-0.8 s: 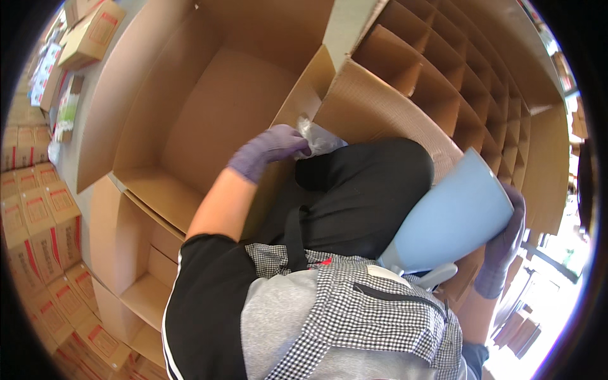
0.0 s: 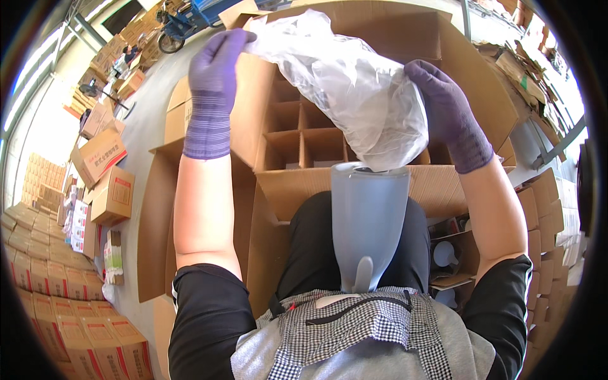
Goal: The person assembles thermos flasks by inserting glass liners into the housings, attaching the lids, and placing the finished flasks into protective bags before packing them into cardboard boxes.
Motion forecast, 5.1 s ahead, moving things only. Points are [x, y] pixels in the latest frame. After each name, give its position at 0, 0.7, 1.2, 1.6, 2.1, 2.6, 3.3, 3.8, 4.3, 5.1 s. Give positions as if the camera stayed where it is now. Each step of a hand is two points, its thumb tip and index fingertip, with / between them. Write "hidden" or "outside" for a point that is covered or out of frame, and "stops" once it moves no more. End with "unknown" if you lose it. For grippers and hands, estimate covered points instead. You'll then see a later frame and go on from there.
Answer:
light blue thermos flask: [369, 226] [369, 226] [369, 226] [369, 226] [369, 226] [369, 226] [363, 228] [360, 242] [340, 209] [416, 173]
clear plastic bag: [347, 85] [369, 88] [379, 121] [361, 125] [363, 155] [339, 168] [355, 185] [360, 204] [337, 171] [396, 155]
left hand: [243, 37]/[247, 29] [391, 130]/[390, 118] [346, 107]/[339, 106] [356, 135]/[352, 122] [304, 186]/[313, 170] [364, 246]/[367, 235] [332, 295]/[328, 281] [307, 267]/[305, 265] [260, 273]/[251, 249] [348, 203]/[351, 197]
right hand: [406, 78]/[401, 72] [391, 102]/[390, 93] [420, 121]/[398, 112] [400, 122]/[389, 127] [448, 195]/[427, 178] [402, 224]/[408, 199] [378, 287]/[383, 252] [343, 320]/[336, 311] [299, 273]/[299, 263] [414, 162]/[404, 137]

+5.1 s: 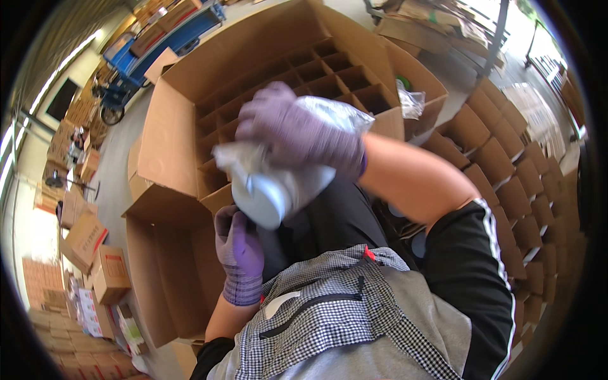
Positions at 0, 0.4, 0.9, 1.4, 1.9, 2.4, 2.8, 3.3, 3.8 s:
light blue thermos flask: [295, 157] [306, 61] [242, 102] stops
clear plastic bag: [299, 147] [314, 53] stops
left hand: [237, 215]/[238, 209] [279, 220]/[284, 212] [256, 276]/[257, 273] [283, 297]/[281, 301] [258, 294]/[254, 292] [219, 290]/[207, 286] [224, 292]/[222, 297] [259, 209]/[258, 216] [263, 244]/[265, 238]
right hand: [269, 153]/[246, 140] [302, 70]/[298, 69] [378, 188]/[370, 186] [365, 211]/[362, 212] [378, 251]/[377, 250] [372, 261]/[370, 256] [390, 338]/[399, 326] [428, 338]/[437, 341] [422, 329]/[425, 327]

